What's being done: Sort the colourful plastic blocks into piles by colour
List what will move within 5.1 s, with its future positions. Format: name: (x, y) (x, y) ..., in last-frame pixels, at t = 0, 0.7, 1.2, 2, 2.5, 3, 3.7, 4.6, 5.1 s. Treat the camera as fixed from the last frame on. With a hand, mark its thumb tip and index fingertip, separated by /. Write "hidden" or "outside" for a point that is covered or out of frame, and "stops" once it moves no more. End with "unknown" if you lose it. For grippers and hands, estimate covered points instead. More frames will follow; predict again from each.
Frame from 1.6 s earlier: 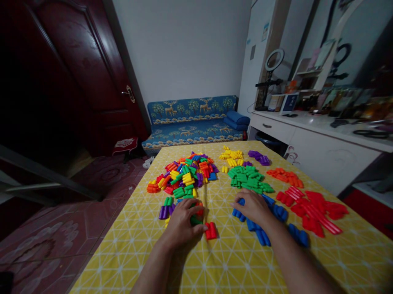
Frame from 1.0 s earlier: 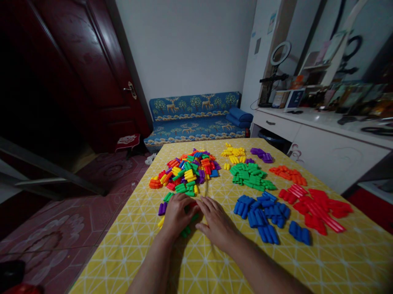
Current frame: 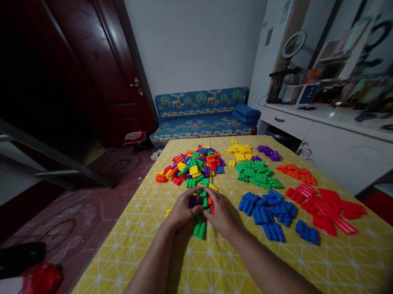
orange ridged block: (211, 204) hidden hidden (233, 210) stops
small green block: (204, 197) (201, 196) (207, 199) (232, 193) (248, 189) hidden hidden hidden hidden
left hand: (201, 206)/(203, 187) (198, 194)/(200, 194) (206, 199)/(207, 197) (199, 217)/(210, 204) (200, 203)/(205, 200) (210, 216)/(206, 202) (205, 202)/(207, 199) (196, 198)/(196, 185) (198, 197)/(199, 192)
right hand: (207, 210)/(203, 187) (207, 208)/(200, 190) (209, 203)/(203, 194) (228, 182)/(227, 179) (204, 210)/(201, 193) (235, 185)/(238, 191) (209, 205)/(204, 195) (214, 198)/(212, 187) (208, 195)/(203, 183)

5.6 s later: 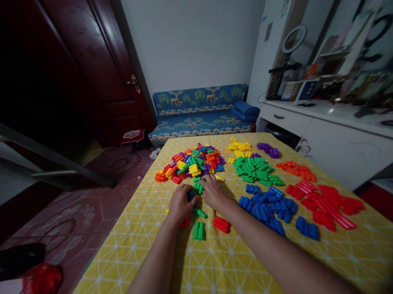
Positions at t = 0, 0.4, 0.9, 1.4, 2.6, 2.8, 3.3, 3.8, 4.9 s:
green ridged block: hidden hidden (202, 194) (206, 197) (240, 176) (250, 168) hidden hidden hidden
right hand: (203, 191)/(198, 185) (202, 188)/(197, 178) (205, 199)/(201, 190) (208, 201)/(202, 192) (230, 173)/(229, 176) (249, 161)/(246, 164) (227, 178)/(222, 174) (205, 199)/(201, 196) (203, 196)/(200, 183)

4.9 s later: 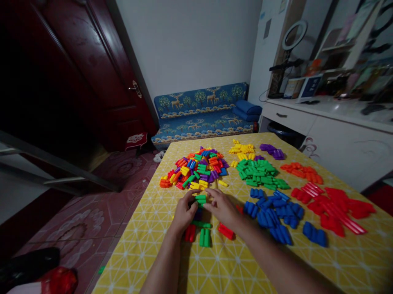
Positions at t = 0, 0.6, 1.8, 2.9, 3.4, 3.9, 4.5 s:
green triple block: (205, 238) (205, 238) (206, 204) (214, 208) stops
bunch of green blocks: (201, 199) (248, 173) hidden hidden hidden hidden hidden
bunch of purple blocks: hidden hidden (191, 204) (229, 185) (277, 156) (269, 159) (269, 159)
left hand: (197, 203)/(201, 192) (202, 203)/(204, 198) (190, 209)/(188, 197) (207, 201)/(206, 192) (207, 203)/(209, 198) (206, 202)/(209, 198) (203, 200)/(206, 197)
right hand: (208, 202)/(204, 189) (245, 175)/(247, 170) (204, 208)/(201, 195) (227, 184)/(224, 176) (281, 144)/(280, 149) (274, 146)/(270, 148) (206, 192)/(200, 184)

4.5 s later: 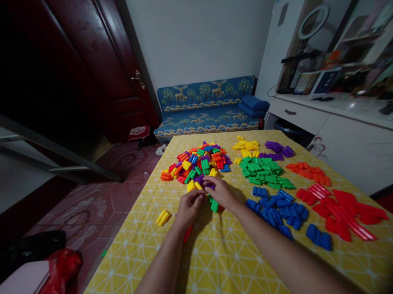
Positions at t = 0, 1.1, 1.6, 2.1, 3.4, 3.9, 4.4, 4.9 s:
yellow ridged block: hidden (201, 190) (203, 194) (218, 178) hidden hidden hidden hidden
bunch of yellow blocks: hidden hidden (195, 189) (199, 193) (204, 193) (215, 192) stops
yellow double block: (163, 218) (163, 218) (163, 218) (163, 218) (163, 218) (178, 210) (192, 202) (198, 196)
left hand: (204, 196)/(207, 193) (197, 196)/(198, 186) (198, 191)/(195, 182) (200, 198)/(202, 186) (204, 197)/(199, 180) (174, 192)/(169, 184) (208, 221)/(200, 198) (173, 168)/(168, 164)
right hand: (207, 187)/(202, 179) (205, 201)/(201, 184) (205, 197)/(205, 188) (220, 178)/(222, 175) (209, 196)/(200, 181) (214, 193)/(214, 189) stops

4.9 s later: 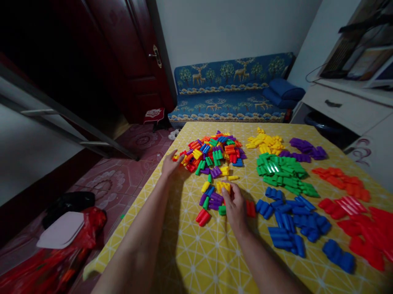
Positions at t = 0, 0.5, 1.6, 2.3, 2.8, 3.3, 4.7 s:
bunch of yellow blocks: (223, 188) (215, 188) (227, 185) (257, 170) (278, 145) hidden hidden
handful of orange and yellow blocks: (176, 158) (205, 177) (211, 188) hidden hidden hidden hidden
red ridged block: hidden hidden hidden (228, 198) (228, 198) (225, 194) (218, 190)
left hand: (183, 155)/(179, 151) (206, 182)/(205, 168) (213, 194)/(214, 185) (224, 197)/(231, 192) (224, 197)/(231, 191) (221, 193)/(224, 185) (208, 195)/(212, 177)
right hand: (224, 187)/(224, 182) (216, 188)/(214, 182) (228, 186)/(230, 177) (258, 171)/(262, 163) (276, 146)/(280, 138) (237, 191)/(233, 183) (224, 192)/(221, 187)

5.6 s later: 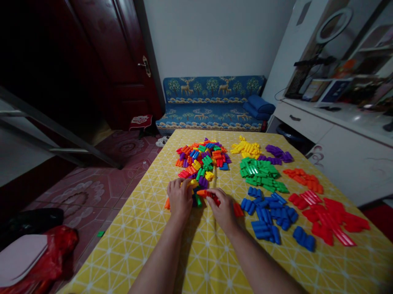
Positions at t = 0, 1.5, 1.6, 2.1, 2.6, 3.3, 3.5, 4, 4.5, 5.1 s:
pair of yellow blocks: (193, 185) (223, 203) (222, 202) (228, 196) (254, 152) hidden hidden hidden hidden hidden
small yellow block: (209, 176) (209, 176) (209, 176) (209, 176) (209, 176) (208, 176) (209, 178) (241, 151) hidden hidden
yellow double block: hidden (187, 195) (187, 195) (187, 195) (187, 195) hidden hidden hidden hidden (202, 190)
left hand: (190, 185)/(192, 180) (220, 201)/(223, 199) (220, 201)/(223, 197) (218, 200)/(219, 195) (219, 202)/(222, 199) (204, 196)/(207, 194) (192, 196)/(195, 192) (190, 199)/(196, 189) (190, 199)/(195, 192) (200, 191)/(200, 183)
right hand: (210, 196)/(206, 192) (262, 179)/(262, 173) (245, 186)/(244, 180) (229, 197)/(230, 188) (245, 153)/(253, 146) (210, 181)/(205, 174) (210, 182)/(207, 177) (239, 153)/(239, 150) (233, 159)/(230, 156) (207, 188)/(205, 180)

